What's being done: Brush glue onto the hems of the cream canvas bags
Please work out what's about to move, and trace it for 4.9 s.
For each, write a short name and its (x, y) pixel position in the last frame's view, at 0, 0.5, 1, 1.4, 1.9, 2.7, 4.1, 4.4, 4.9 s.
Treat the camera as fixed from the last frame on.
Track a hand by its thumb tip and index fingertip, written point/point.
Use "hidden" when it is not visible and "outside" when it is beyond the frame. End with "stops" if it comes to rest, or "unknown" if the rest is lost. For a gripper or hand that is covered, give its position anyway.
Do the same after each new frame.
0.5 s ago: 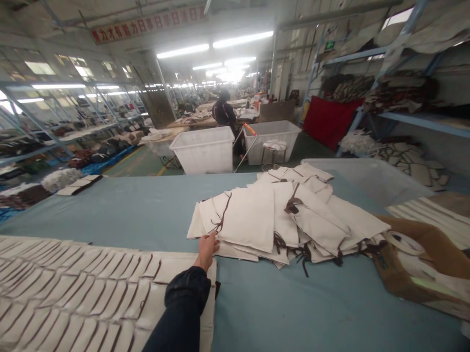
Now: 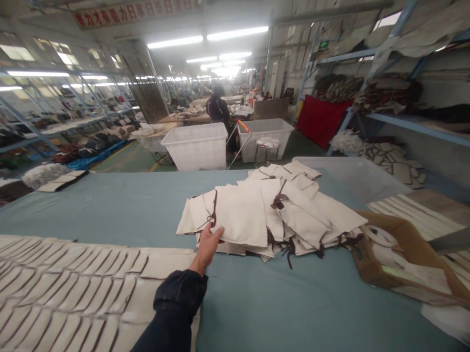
cream canvas bag: (240, 214) outside hidden hidden hidden hidden hidden hidden hidden
left hand: (227, 227)/(222, 224) outside unknown

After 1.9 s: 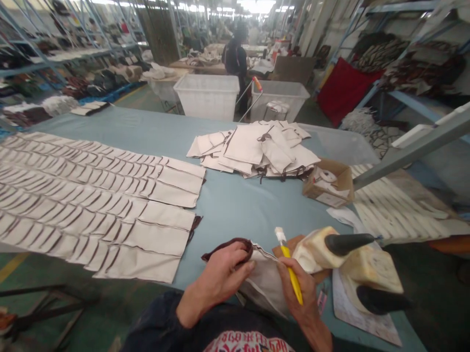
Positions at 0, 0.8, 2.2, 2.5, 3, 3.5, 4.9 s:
yellow-handled glue brush: (289, 265) (283, 276) (321, 294) (296, 312) (296, 284) (308, 278) (302, 286)
cream canvas bag: (256, 276) (245, 261) (265, 262) (259, 253) (257, 250) (256, 248) (252, 247)
left hand: (254, 268)/(244, 281) (249, 264)/(251, 262) (245, 272)/(253, 286) (243, 271)/(250, 283) (245, 270)/(251, 280) (249, 269)/(251, 280) (248, 264)/(254, 274)
right hand: (279, 266)/(277, 267) (271, 278)/(269, 279) (307, 283)/(294, 282) (286, 309)/(276, 307) (287, 272)/(276, 280) (306, 257)/(295, 274) (291, 273)/(283, 283)

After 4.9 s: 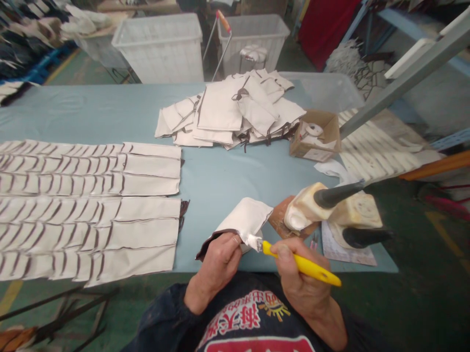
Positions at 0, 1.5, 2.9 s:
yellow-handled glue brush: (292, 259) (307, 284) (292, 253)
cream canvas bag: (239, 225) (257, 276) (267, 273)
left hand: (237, 244)/(245, 251) (249, 268)/(257, 255) (262, 261)/(265, 254)
right hand: (280, 249)/(272, 260) (286, 264)/(277, 270) (284, 246)/(275, 250)

